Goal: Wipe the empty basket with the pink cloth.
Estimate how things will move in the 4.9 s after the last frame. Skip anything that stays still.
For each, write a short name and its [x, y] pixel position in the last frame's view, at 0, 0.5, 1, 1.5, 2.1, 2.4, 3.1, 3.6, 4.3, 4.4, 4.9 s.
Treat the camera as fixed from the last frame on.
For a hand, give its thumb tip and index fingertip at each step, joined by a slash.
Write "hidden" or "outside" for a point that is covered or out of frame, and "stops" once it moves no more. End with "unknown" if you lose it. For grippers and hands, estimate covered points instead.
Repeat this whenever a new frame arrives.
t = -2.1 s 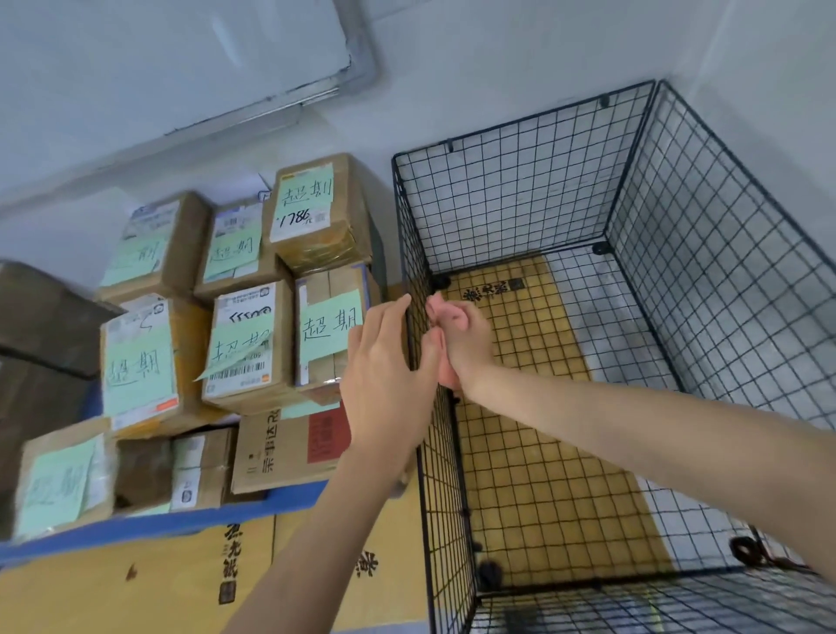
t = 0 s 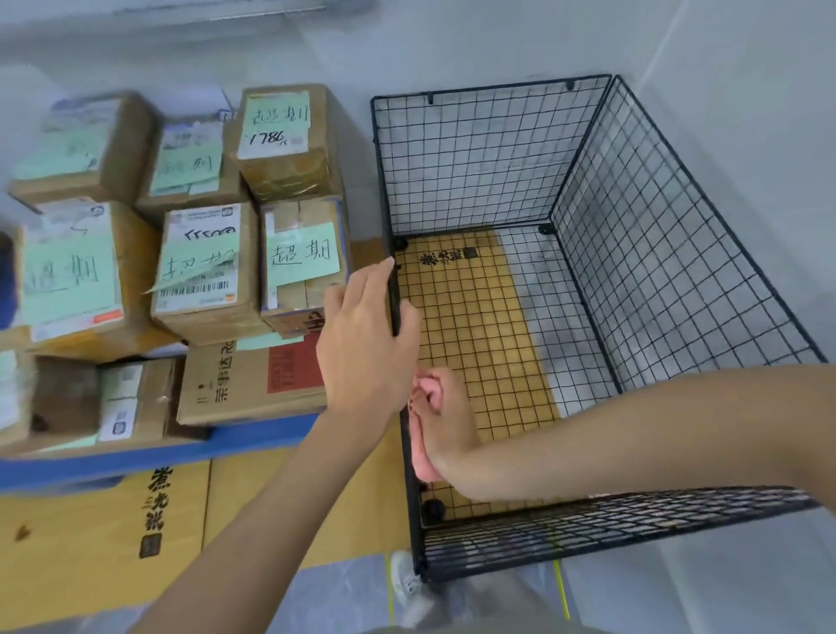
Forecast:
pink cloth: [423, 425] [429, 451] [436, 479] [445, 298] [487, 147] [490, 108] [410, 112] [410, 116] [385, 148] [406, 144] [443, 142]
left hand: [398, 297]/[387, 257] [400, 294]/[391, 259] [402, 296]/[389, 259] [403, 255]/[385, 209] [386, 204]/[377, 151] [389, 227]/[372, 167] [395, 233]/[368, 165] [398, 235]/[373, 166] [397, 227]/[380, 170] [396, 226]/[379, 168] [395, 222]/[374, 165]

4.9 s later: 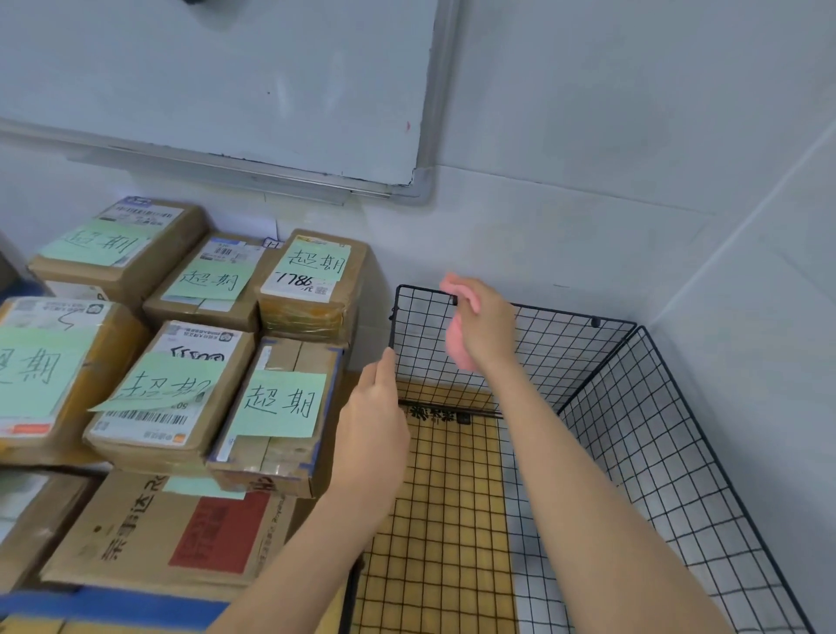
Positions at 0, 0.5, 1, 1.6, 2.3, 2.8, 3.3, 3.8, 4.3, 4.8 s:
pink cloth: [458, 320] [553, 338] [553, 338] [552, 311] [597, 329] [479, 329] [426, 309] [426, 348] [411, 372] [435, 311]
right hand: [465, 294]/[448, 280] [565, 320]/[546, 301] [557, 321]/[543, 300] [568, 286]/[558, 259] [616, 323]/[598, 287] [488, 312]/[481, 283] [420, 332]/[409, 294] [394, 371]/[401, 346] [394, 390]/[398, 367] [412, 338]/[416, 307]

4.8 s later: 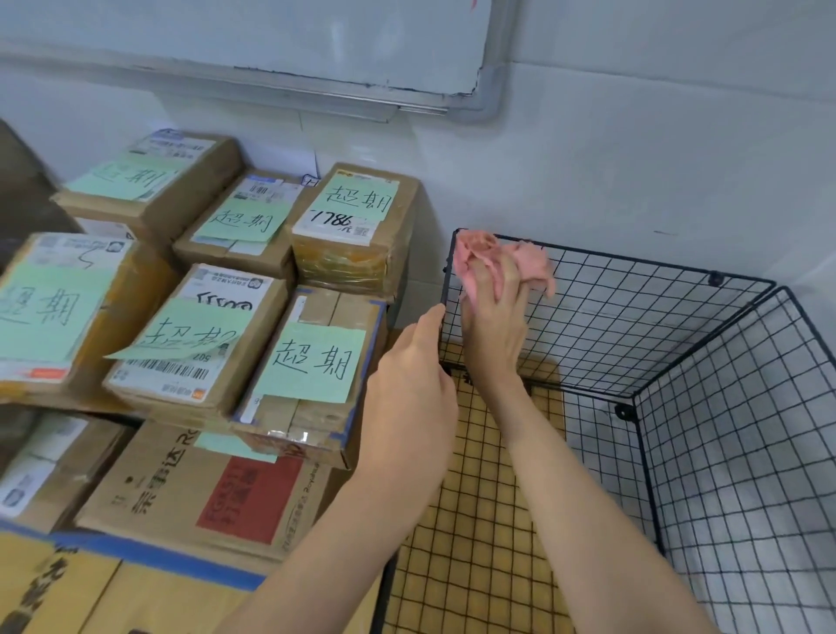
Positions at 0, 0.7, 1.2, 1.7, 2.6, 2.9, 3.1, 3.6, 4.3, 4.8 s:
pink cloth: [499, 263] [557, 276] [531, 374] [625, 282] [701, 315] [603, 398] [629, 363] [542, 394] [578, 412] [552, 416]
right hand: [469, 295]/[476, 258] [542, 283]/[561, 247] [513, 394]/[518, 356] [619, 289]/[632, 259] [675, 311]/[707, 288] [618, 432]/[617, 392] [632, 367]/[641, 353] [537, 399]/[544, 379] [591, 423]/[580, 397] [558, 420]/[569, 403]

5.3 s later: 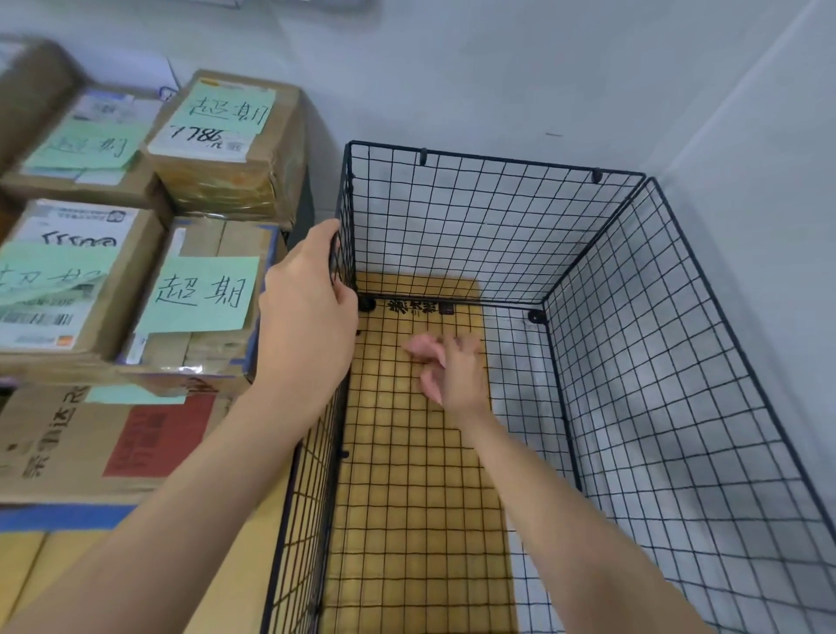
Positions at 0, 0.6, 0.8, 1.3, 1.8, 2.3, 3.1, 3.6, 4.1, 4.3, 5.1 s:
pink cloth: [432, 359] [376, 398] [360, 406] [525, 412] [357, 452] [527, 472] [491, 502] [405, 557] [466, 575] [564, 562] outside
left hand: [333, 276]/[332, 212] [327, 279]/[330, 214] [327, 279]/[330, 215] [327, 275]/[328, 210] [324, 277]/[328, 213] [322, 274]/[326, 214] [319, 273]/[322, 215] [315, 275]/[322, 216] [319, 276]/[321, 212] [323, 276]/[321, 215] [317, 273]/[317, 214]
right hand: [440, 364]/[438, 336] [375, 405]/[362, 377] [359, 426]/[359, 385] [533, 420]/[542, 399] [352, 476]/[350, 432] [529, 480]/[534, 449] [501, 509]/[489, 478] [410, 560]/[404, 527] [472, 578]/[466, 543] [566, 570]/[574, 525] outside/[465, 620]

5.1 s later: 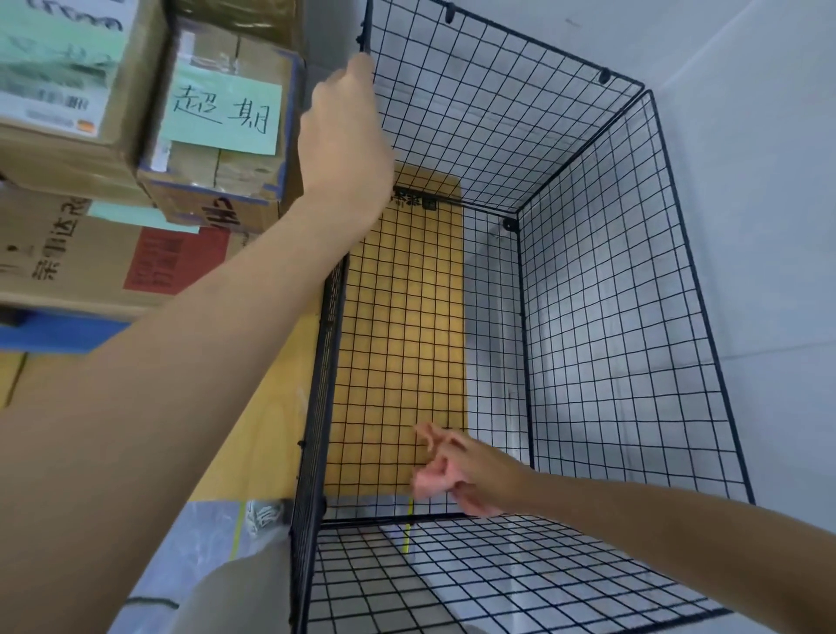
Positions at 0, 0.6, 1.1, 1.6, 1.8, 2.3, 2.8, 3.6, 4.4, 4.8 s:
pink cloth: [441, 476] [445, 375] [642, 343] [751, 489] [705, 462] [697, 454] [650, 262] [654, 257] [636, 238] [612, 147]
left hand: [346, 115]/[351, 47] [366, 123]/[360, 61] [391, 227]/[368, 152] [375, 255]/[365, 184] [372, 260]/[381, 191] [354, 264]/[365, 185] [355, 270]/[374, 203] [331, 261]/[356, 197] [325, 259]/[343, 190] [326, 254]/[348, 186]
right hand: [458, 476]/[428, 456] [444, 368]/[437, 351] [633, 333]/[652, 304] [759, 487]/[730, 466] [710, 457]/[699, 418] [711, 457]/[709, 414] [674, 253]/[672, 236] [677, 261]/[635, 244] [660, 232]/[654, 205] [622, 138]/[622, 127]

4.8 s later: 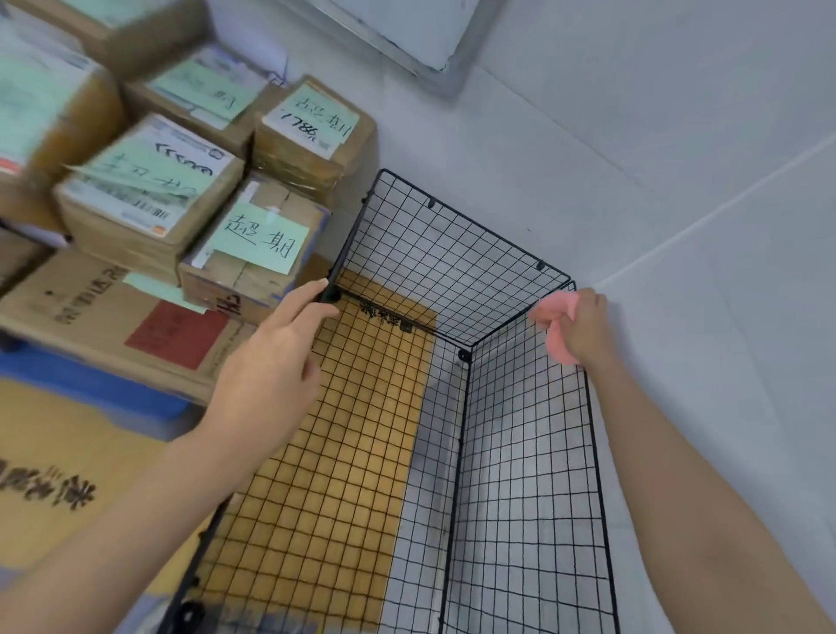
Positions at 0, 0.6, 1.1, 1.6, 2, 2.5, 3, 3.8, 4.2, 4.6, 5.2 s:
pink cloth: [556, 320] [563, 383] outside [578, 598] [564, 417] [559, 326] [560, 318] [575, 561] outside [568, 531] [560, 359]
left hand: [302, 355]/[336, 309] [313, 350]/[335, 308] [316, 352]/[331, 305] [325, 359]/[340, 312] [325, 362]/[342, 315] [320, 363]/[344, 315] [313, 347]/[341, 309] [311, 355]/[336, 312] [317, 359]/[340, 316] stops
right hand: [563, 316]/[565, 307] [570, 385]/[578, 362] outside/[596, 598] [594, 603]/[588, 555] [579, 423]/[576, 400] [569, 325]/[582, 310] [566, 317]/[573, 303] [581, 561]/[587, 521] outside [583, 532]/[579, 492] [575, 354]/[580, 335]

